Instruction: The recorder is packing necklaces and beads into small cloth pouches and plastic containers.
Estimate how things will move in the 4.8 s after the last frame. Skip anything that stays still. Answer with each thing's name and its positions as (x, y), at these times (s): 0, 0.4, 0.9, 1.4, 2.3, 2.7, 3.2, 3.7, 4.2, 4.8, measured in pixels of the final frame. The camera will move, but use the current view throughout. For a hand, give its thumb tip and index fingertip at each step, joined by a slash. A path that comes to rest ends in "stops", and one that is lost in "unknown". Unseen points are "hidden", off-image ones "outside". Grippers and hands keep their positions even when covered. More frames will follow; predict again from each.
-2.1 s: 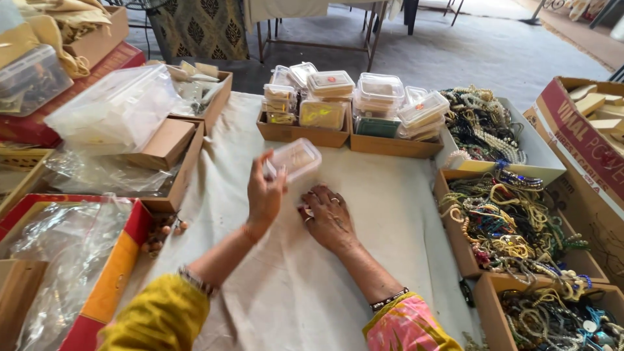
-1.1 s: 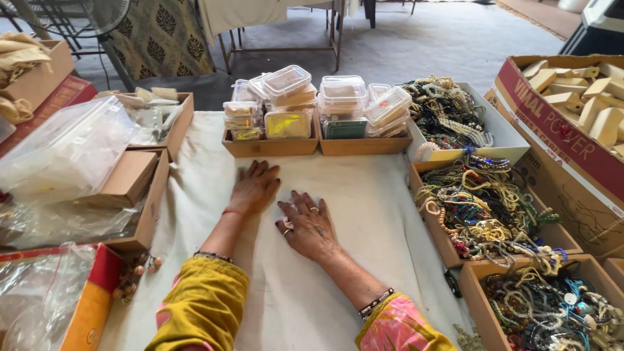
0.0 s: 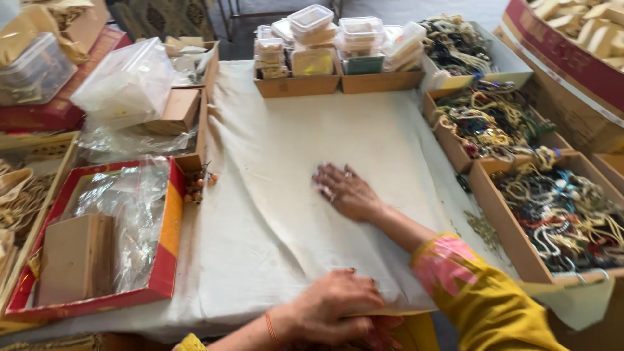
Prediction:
pink cloth: (323, 180) (346, 280) (353, 219) stops
green bead necklace: hidden hidden hidden hidden (462, 72) (427, 109) (359, 131) (358, 125) stops
left hand: (366, 327)/(380, 311) (321, 174)/(313, 155) (317, 185)/(312, 165) stops
right hand: (321, 191)/(315, 178) (353, 294)/(331, 273) (357, 209)/(346, 185) (424, 106)/(425, 100) (491, 59)/(494, 67) (447, 59)/(446, 63) (423, 88)/(418, 80) (446, 96)/(449, 94) (491, 64)/(489, 64) (536, 7)/(532, 5)

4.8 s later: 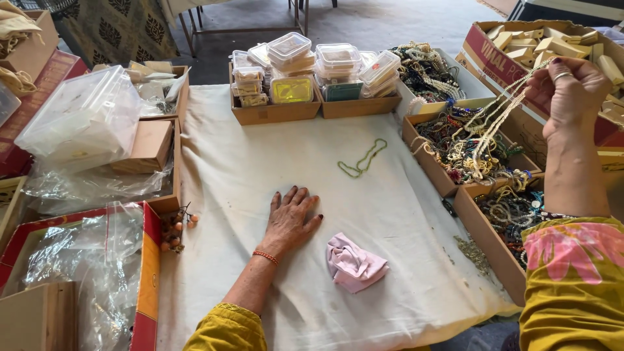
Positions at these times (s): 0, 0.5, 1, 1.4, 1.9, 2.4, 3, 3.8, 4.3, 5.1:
beige bead necklace: (423, 146) (423, 146) (420, 139) (466, 122) (479, 148) (403, 167) stops
right hand: (551, 64)/(548, 61) (459, 129)/(455, 126) (434, 140)/(437, 140) (492, 104)/(489, 102) (503, 63)/(502, 56) (462, 131)/(457, 130) (493, 125)/(495, 125) (511, 75)/(515, 67) (497, 123)/(494, 116) (531, 76)/(520, 85)

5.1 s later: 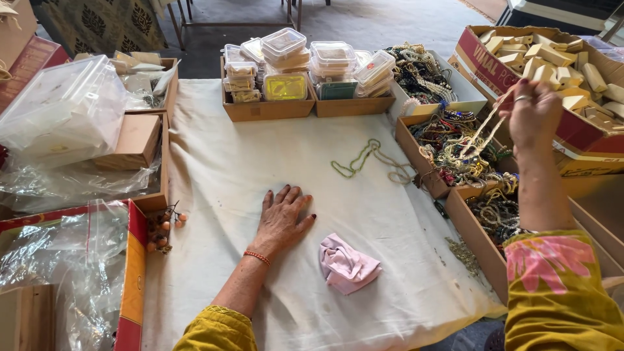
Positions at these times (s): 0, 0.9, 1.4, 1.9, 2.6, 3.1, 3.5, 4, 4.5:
cream bead necklace with dark clasp: (485, 132) (374, 222) stops
white bead necklace: hidden hidden hidden hidden hidden hidden (462, 157) (514, 114) (478, 147)
brown and cream bead strands: hidden hidden hidden hidden (477, 123) (498, 136) (511, 157) (511, 157) hidden
right hand: (522, 82)/(511, 90) (435, 151)/(435, 141) (497, 127)/(501, 126) (452, 149)/(456, 144) (531, 79)/(521, 84) (529, 105)/(534, 100) (446, 161)/(448, 151) (539, 82)/(539, 74) (511, 80)/(504, 73)

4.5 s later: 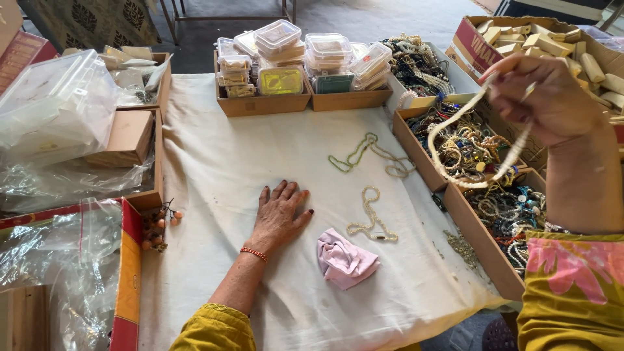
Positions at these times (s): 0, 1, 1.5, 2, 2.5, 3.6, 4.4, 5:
beige bead necklace: (395, 164) (395, 164) (395, 164) (395, 164) (389, 163) (390, 170) (451, 142) hidden
white bead necklace: (473, 141) (376, 184) (376, 184) (376, 184) (376, 184) (388, 174) (449, 147) hidden
right hand: (505, 74)/(499, 67) (450, 154)/(447, 143) (500, 147)/(495, 138) (411, 135)/(405, 131) (391, 165)/(388, 163) (408, 133)/(416, 133) (465, 116)/(472, 117) (354, 162)/(350, 153)

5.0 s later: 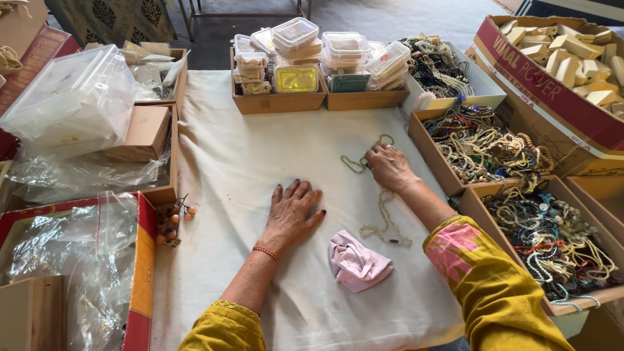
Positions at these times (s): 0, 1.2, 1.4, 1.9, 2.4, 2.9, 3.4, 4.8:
green bead necklace: (366, 158) (461, 140) hidden hidden hidden hidden hidden hidden
cream bead necklace with dark clasp: (385, 222) (385, 222) (385, 222) (384, 221) (342, 206) (331, 187) (364, 160) (319, 176)
left hand: (321, 213)/(317, 193) (322, 212)/(317, 192) (322, 213)/(317, 192) (324, 212)/(320, 192) (325, 195)/(329, 191) (325, 198)/(319, 167) (301, 188)/(302, 183) (286, 185)/(283, 183)
right hand: (367, 165)/(363, 155) (471, 108)/(478, 106) (397, 183)/(405, 172) (374, 197)/(376, 192) (338, 165)/(336, 169) (333, 171)/(331, 174) (404, 133)/(402, 135) (356, 244)/(330, 236)

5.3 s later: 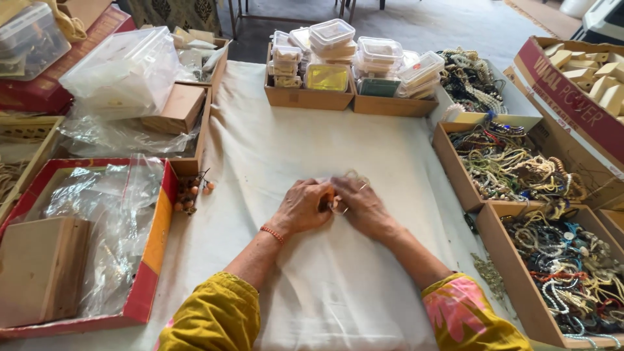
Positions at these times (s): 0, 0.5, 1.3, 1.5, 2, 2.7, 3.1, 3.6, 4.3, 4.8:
pink cloth: (341, 190) (398, 167) (383, 165) (326, 191) (398, 169) (399, 168) (323, 189) (395, 160) (406, 166) (372, 171)
cream bead necklace with dark clasp: (346, 185) (353, 187) (349, 190) (362, 185) (354, 187) (355, 187) (363, 186) (354, 184) (359, 182) (345, 186)
left hand: (329, 207)/(329, 198) (318, 200)/(314, 190) (315, 204)/(313, 195) (314, 202)/(313, 189) (315, 202)/(312, 189) (317, 202)/(313, 192) (316, 199)/(313, 189) stops
right hand: (339, 194)/(331, 180) (407, 170)/(407, 156) (390, 170)/(389, 155) (331, 210)/(320, 191) (400, 169)/(399, 163) (405, 177)/(399, 171) (337, 202)/(326, 191) (396, 166)/(395, 159) (406, 169)/(403, 165) (382, 178)/(375, 175)

